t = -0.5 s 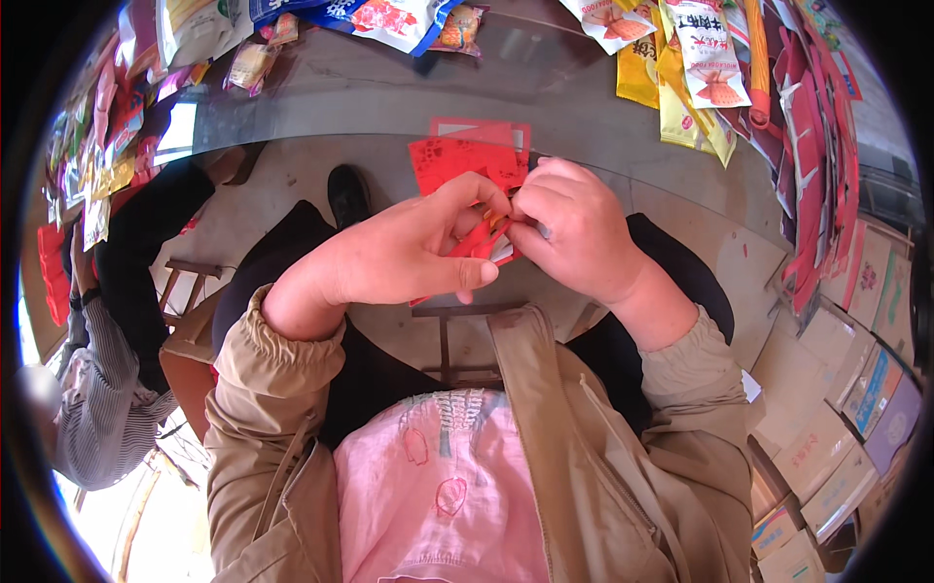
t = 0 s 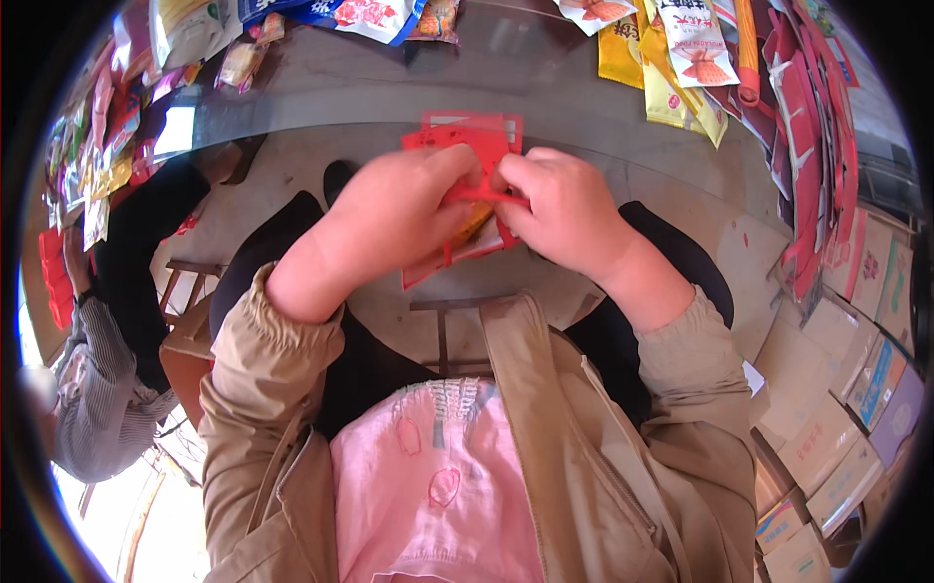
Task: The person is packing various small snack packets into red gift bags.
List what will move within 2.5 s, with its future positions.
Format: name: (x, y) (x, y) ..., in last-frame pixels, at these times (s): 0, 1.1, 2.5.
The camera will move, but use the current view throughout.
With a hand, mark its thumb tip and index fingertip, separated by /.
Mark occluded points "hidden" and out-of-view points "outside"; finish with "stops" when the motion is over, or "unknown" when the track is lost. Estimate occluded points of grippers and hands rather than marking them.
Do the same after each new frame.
red gift bag with ribbon handles: (461, 233) (154, 508) (251, 453)
right hand: (503, 208)/(509, 189) (576, 72)/(564, 57) (613, 68)/(602, 55)

